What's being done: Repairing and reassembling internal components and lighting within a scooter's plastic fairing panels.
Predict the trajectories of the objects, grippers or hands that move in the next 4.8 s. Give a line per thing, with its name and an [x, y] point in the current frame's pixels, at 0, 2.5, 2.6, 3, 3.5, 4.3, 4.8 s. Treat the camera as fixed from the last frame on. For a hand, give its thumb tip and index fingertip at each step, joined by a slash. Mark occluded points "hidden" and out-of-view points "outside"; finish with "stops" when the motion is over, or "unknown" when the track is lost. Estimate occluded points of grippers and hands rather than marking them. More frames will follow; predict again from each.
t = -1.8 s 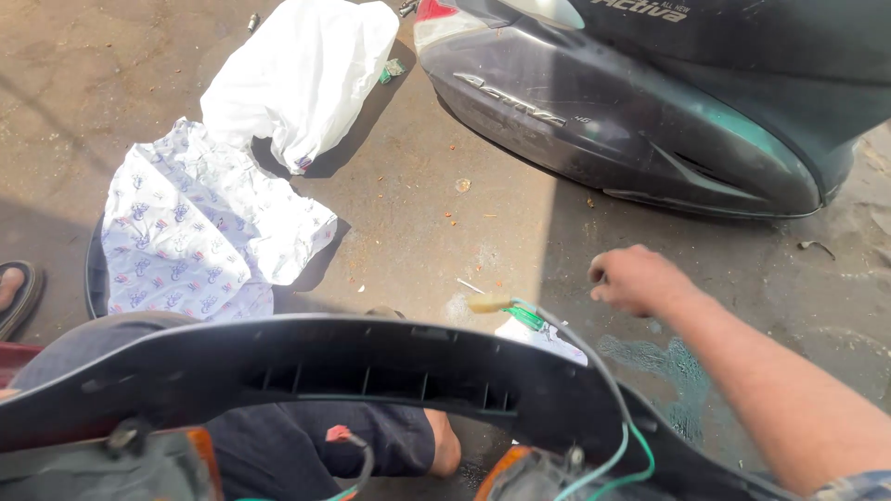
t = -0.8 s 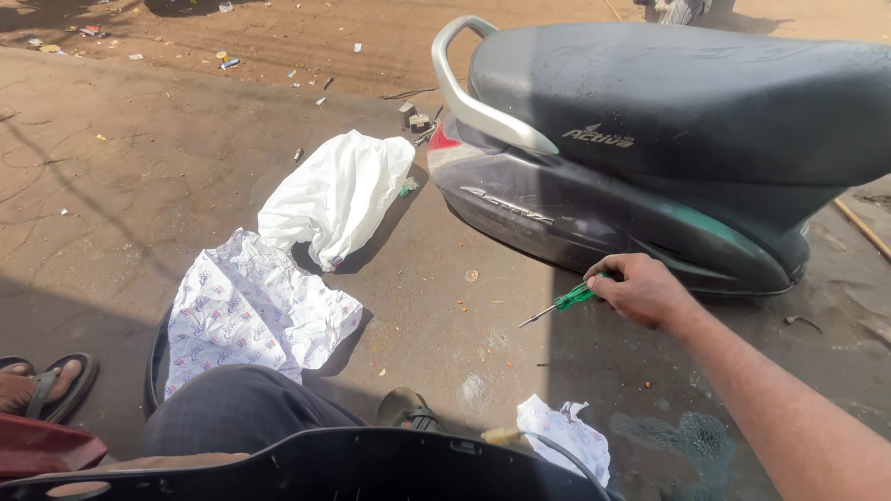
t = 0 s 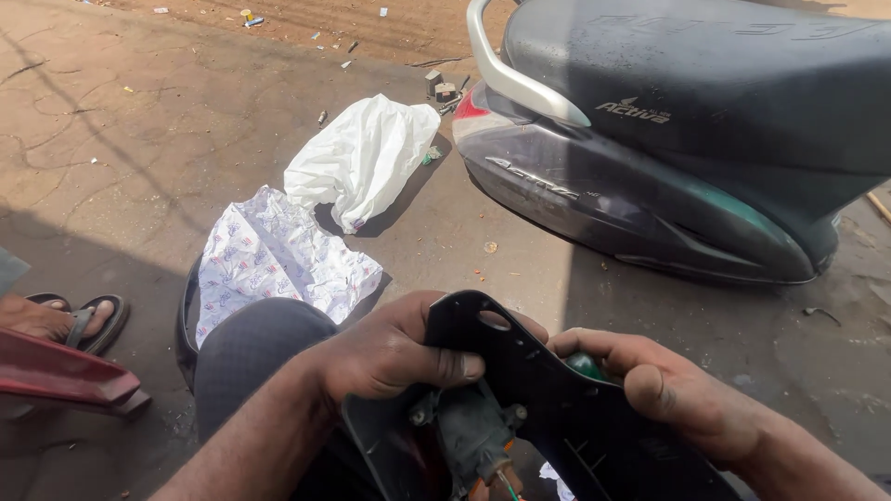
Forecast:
green-handled screwdriver: [582, 366] [780, 301] [609, 291] [559, 305] [556, 315] [528, 366] [550, 326]
black scooter fairing with indicator lights and wires: [536, 417] [577, 419] [577, 422] [578, 412] [574, 414] [572, 421] [574, 412]
left hand: [480, 378]/[529, 337] [493, 452]/[508, 323] [505, 454]/[505, 318] [506, 431]/[511, 313] [508, 430]/[504, 311] stops
right hand: [649, 360]/[541, 368] [777, 209]/[763, 204] [626, 265]/[638, 209] [561, 291]/[585, 229] [570, 298]/[586, 230] [554, 362]/[567, 296] [582, 327]/[584, 251]

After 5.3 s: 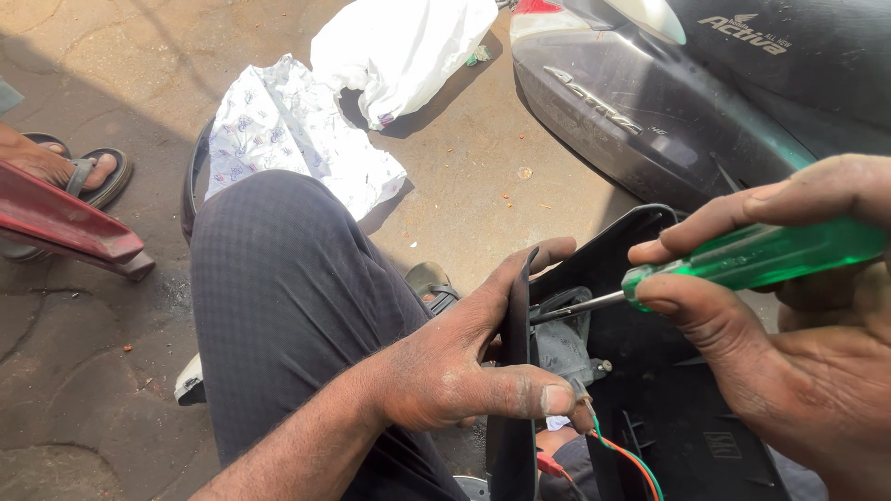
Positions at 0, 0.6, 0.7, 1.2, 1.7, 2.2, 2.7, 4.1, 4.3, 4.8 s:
green-handled screwdriver: [668, 278] [633, 287] [639, 280] [650, 285] [627, 285] [611, 315] [599, 322] [605, 351] [611, 337] [578, 320]
black scooter fairing with indicator lights and wires: [643, 390] [651, 395] [653, 394] [647, 392] [642, 392] [651, 407] [659, 415] [649, 428] [652, 423] [640, 429]
left hand: [565, 392]/[558, 253] [577, 404]/[566, 259] [582, 412]/[573, 260] [564, 413]/[572, 261] [565, 417]/[573, 259] [572, 413]/[569, 267] [577, 420]/[569, 276] [582, 436]/[582, 300] [572, 433]/[586, 305] [536, 450]/[557, 314]
right hand: [665, 275]/[736, 187] [645, 310]/[685, 261] [654, 316]/[657, 238] [669, 297]/[652, 238] [670, 293]/[660, 247] [681, 334]/[704, 274] [693, 328]/[681, 287] [658, 372]/[703, 325] [678, 344]/[705, 313] [661, 181]/[601, 200]

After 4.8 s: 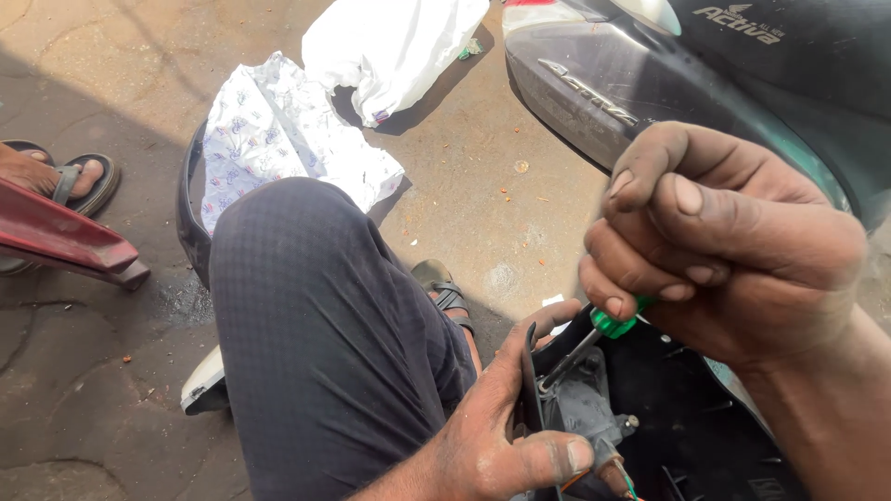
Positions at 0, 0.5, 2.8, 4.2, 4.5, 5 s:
green-handled screwdriver: [610, 320] [597, 342] hidden hidden [616, 363] hidden
black scooter fairing with indicator lights and wires: [661, 424] [717, 443] hidden hidden hidden hidden
right hand: [694, 181]/[630, 200] [605, 183]/[535, 217] [598, 292]/[497, 260] [595, 269]/[549, 270] [622, 264]/[579, 262] [598, 283]/[557, 283]

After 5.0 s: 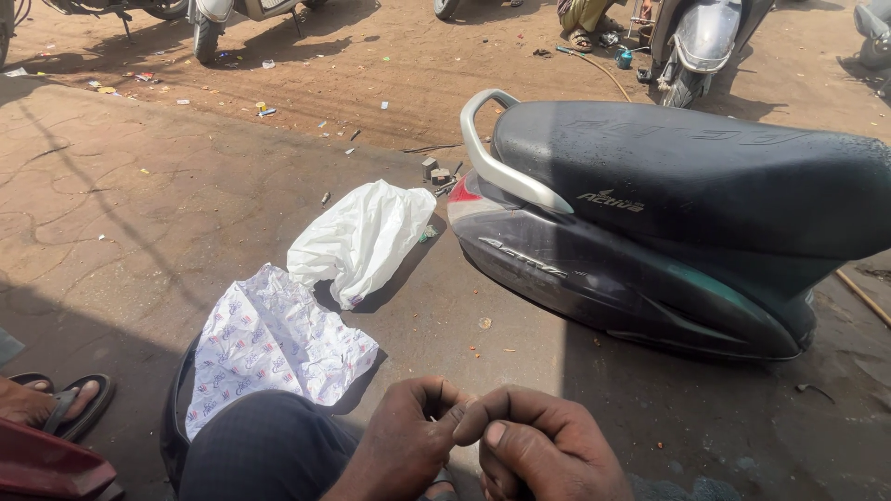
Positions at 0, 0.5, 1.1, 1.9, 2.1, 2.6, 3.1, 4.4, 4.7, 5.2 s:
green-handled screwdriver: hidden hidden outside outside outside [529, 499] [515, 483] [466, 499] outside outside
black scooter fairing with indicator lights and wires: hidden hidden outside outside outside outside outside [414, 470] [386, 445] [463, 471]
right hand: [501, 429]/[471, 433] [495, 438]/[463, 445] [522, 423]/[480, 426] [539, 397]/[504, 400] [538, 400]/[497, 402] [539, 394]/[501, 398] [528, 381]/[493, 381] outside/[460, 465] [556, 447]/[521, 421] outside

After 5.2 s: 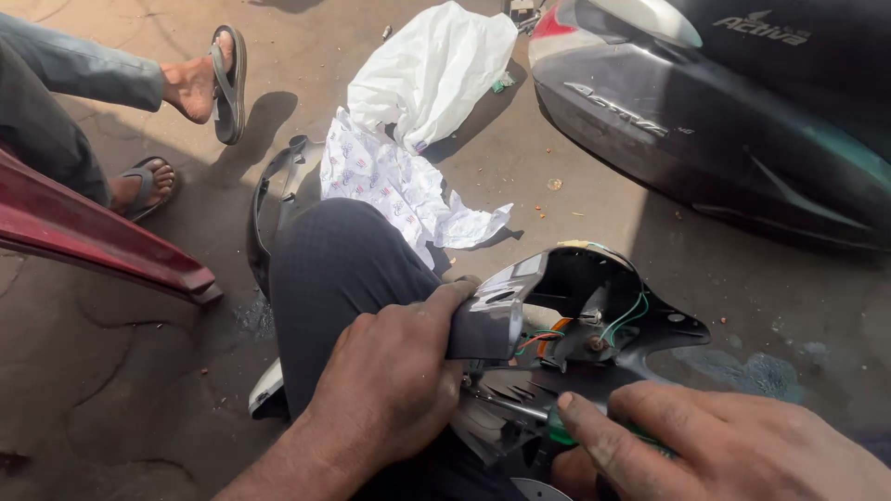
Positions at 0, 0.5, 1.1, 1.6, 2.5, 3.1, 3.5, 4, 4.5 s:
green-handled screwdriver: [564, 424] [565, 433] [567, 402] [571, 386] [566, 401] [564, 390] [561, 388] [555, 393] [556, 395]
black scooter fairing with indicator lights and wires: [564, 341] [600, 341] [612, 338] [614, 335] [621, 326] [569, 327] [530, 336] [584, 332] [596, 335]
left hand: [450, 364]/[467, 283] [458, 363]/[487, 283] [470, 338]/[491, 277] [469, 331]/[489, 276] [465, 329]/[489, 271] [468, 321]/[483, 275] [470, 324]/[483, 276] [472, 326]/[491, 279] [480, 324]/[494, 272]
right hand: [624, 482]/[576, 411] [611, 495]/[554, 436] [613, 458]/[562, 385] [619, 443]/[578, 372] [573, 445]/[575, 407] [579, 439]/[578, 385] [566, 401]/[556, 365] [580, 426]/[562, 376] [592, 437]/[548, 365]

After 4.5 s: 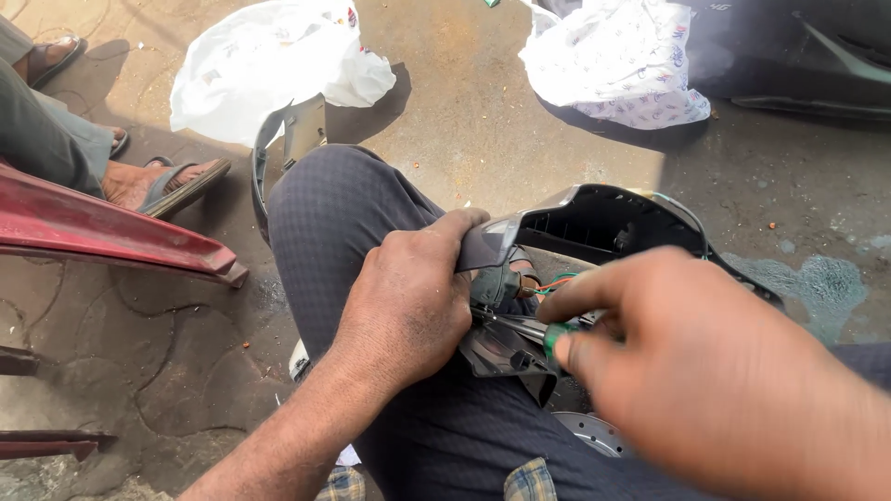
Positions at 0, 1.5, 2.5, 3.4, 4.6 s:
green-handled screwdriver: [555, 337] [560, 335] [577, 333] [617, 272] [592, 271]
black scooter fairing with indicator lights and wires: [564, 264] [572, 260] [571, 269] [564, 313] [561, 310]
left hand: [467, 273]/[478, 216] [459, 279]/[487, 228] [466, 280]/[494, 229] [464, 301]/[488, 238] [464, 301]/[488, 243]
right hand: [595, 376]/[547, 307] [575, 365]/[571, 322] [566, 345]/[556, 318] [636, 306]/[622, 261] [628, 269]/[642, 265]

